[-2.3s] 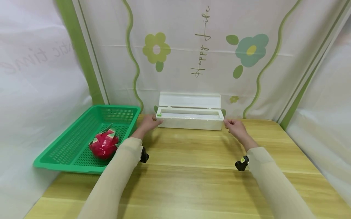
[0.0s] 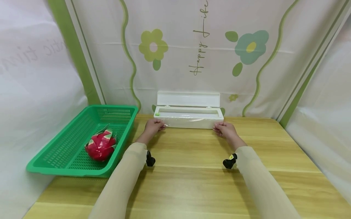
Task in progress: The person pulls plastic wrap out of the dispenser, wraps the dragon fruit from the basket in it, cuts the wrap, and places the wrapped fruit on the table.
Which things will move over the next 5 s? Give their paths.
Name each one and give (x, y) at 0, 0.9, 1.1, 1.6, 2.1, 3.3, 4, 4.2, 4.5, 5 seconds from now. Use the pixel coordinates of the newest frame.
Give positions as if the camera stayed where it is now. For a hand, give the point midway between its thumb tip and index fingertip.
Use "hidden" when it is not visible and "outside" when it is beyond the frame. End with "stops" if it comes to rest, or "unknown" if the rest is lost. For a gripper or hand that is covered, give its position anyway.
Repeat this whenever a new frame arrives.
left hand: (163, 124) (164, 125) (163, 125) (163, 124) (162, 125) (161, 127) (160, 128) (159, 128) stops
right hand: (216, 125) (218, 126) (219, 126) (220, 124) (219, 125) (221, 126) (223, 128) (225, 129) (225, 130) (227, 132)

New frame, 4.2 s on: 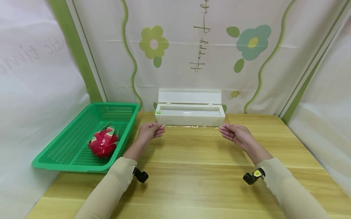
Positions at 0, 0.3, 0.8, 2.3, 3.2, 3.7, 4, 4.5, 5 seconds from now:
clear plastic wrap sheet: (191, 121) (191, 121) (191, 122) (192, 125) (193, 127) (192, 129) (192, 129) (193, 132) (193, 133)
left hand: (161, 125) (160, 126) (159, 128) (156, 133) unknown
right hand: (226, 126) (226, 127) (228, 129) (236, 136) (242, 140) (246, 142) (248, 144) (248, 148) (245, 152)

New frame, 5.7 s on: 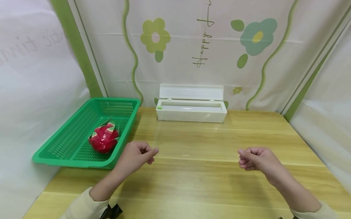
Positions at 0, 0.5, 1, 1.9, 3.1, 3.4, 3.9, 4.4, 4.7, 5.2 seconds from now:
clear plastic wrap sheet: (195, 134) (194, 138) (192, 141) stops
left hand: (155, 156) (155, 164) (155, 169) (157, 168) (160, 159) (160, 158) (157, 152) (149, 150) (144, 148) (128, 136)
right hand: (241, 157) (237, 170) (235, 175) (230, 174) (222, 153) stops

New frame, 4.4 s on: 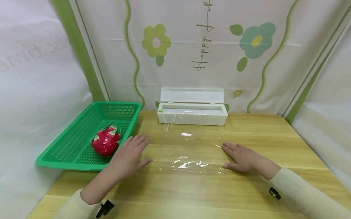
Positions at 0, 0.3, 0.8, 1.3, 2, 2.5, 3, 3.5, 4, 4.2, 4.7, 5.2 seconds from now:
red dragon fruit: (106, 142) (106, 142) (106, 142) (106, 142) (106, 141) (106, 141) (106, 141) (105, 142) (103, 139) (103, 135) (102, 127) (101, 125)
left hand: (150, 152) (145, 150) (129, 138) (111, 132) (105, 133) (105, 138) (107, 140) (106, 138) (105, 135) (104, 132) (102, 125) (101, 124)

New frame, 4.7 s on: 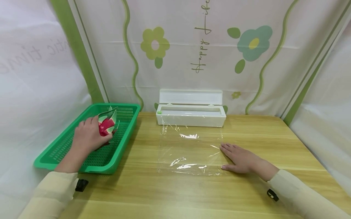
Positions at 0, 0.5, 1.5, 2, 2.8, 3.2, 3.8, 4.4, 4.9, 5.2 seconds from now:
red dragon fruit: (100, 129) (100, 127) (107, 119) (119, 120) (144, 125) (155, 129) (173, 128) (185, 130) (189, 131) (189, 132)
left hand: (101, 127) (100, 125) (107, 116) (121, 119) (146, 126) (158, 131) (175, 129) (186, 132) (193, 133) (193, 135)

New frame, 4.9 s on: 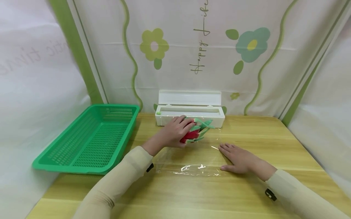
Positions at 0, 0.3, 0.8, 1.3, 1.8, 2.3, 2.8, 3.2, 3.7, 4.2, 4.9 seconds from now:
left hand: (191, 134) (191, 135) (193, 137) (192, 139) (191, 138) (192, 140) (192, 140) (192, 141) (191, 141) (183, 142) (174, 147)

